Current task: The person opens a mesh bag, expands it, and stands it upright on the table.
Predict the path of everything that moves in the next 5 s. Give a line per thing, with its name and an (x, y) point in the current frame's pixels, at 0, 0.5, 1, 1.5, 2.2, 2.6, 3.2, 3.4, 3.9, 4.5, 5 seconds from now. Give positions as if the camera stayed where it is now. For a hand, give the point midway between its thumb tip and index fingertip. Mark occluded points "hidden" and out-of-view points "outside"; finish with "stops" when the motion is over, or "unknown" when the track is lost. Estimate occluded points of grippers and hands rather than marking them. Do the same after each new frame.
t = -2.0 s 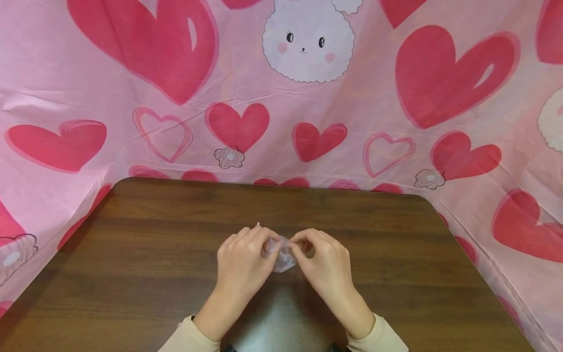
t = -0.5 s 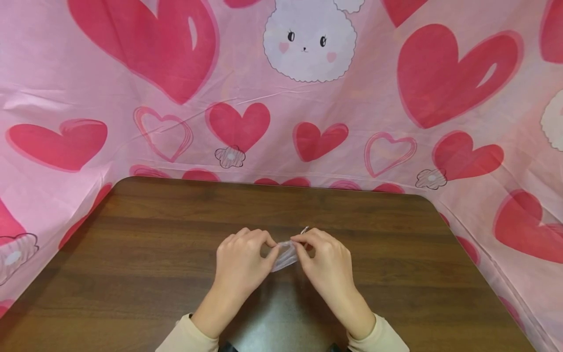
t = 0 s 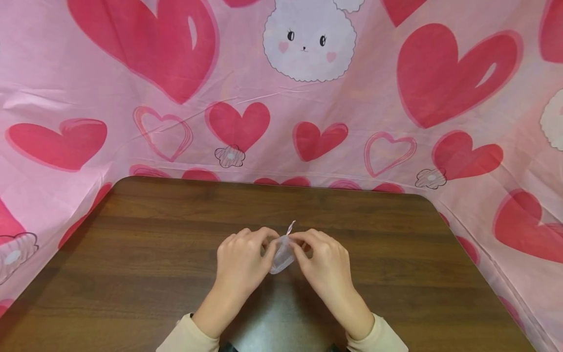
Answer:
sheer white mesh drawstring bag: (282, 254) (283, 261) (286, 254) (281, 250) (282, 249) (281, 252) (276, 232) (276, 232) (279, 230) (291, 234) (289, 235)
left hand: (274, 242) (279, 243) (275, 242) (270, 237) (273, 238) (272, 242) (259, 224) (258, 224) (262, 222) (272, 230) (260, 227)
right hand: (292, 244) (291, 246) (295, 245) (293, 246) (292, 247) (291, 245) (305, 233) (302, 234) (309, 228) stops

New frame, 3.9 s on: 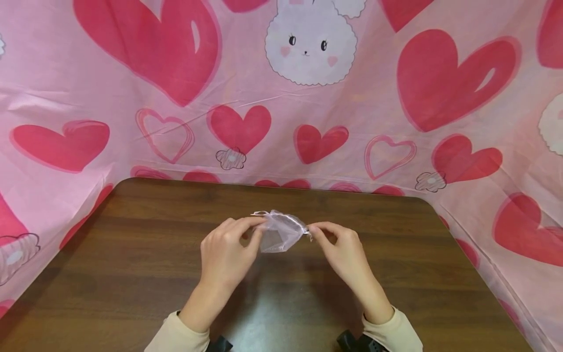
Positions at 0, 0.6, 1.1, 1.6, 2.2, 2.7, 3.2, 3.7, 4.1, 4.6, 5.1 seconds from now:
sheer white mesh drawstring bag: (281, 232) (292, 236) (290, 237) (280, 270) (281, 273) (280, 272) (280, 271) (279, 268) (279, 270) (284, 268) (278, 263)
left hand: (263, 224) (273, 232) (262, 229) (269, 245) (277, 259) (277, 258) (277, 256) (269, 260) (268, 261) (272, 262) (269, 249)
right hand: (310, 230) (313, 230) (312, 232) (292, 255) (293, 262) (292, 259) (284, 254) (286, 255) (290, 260) (290, 252) (285, 244)

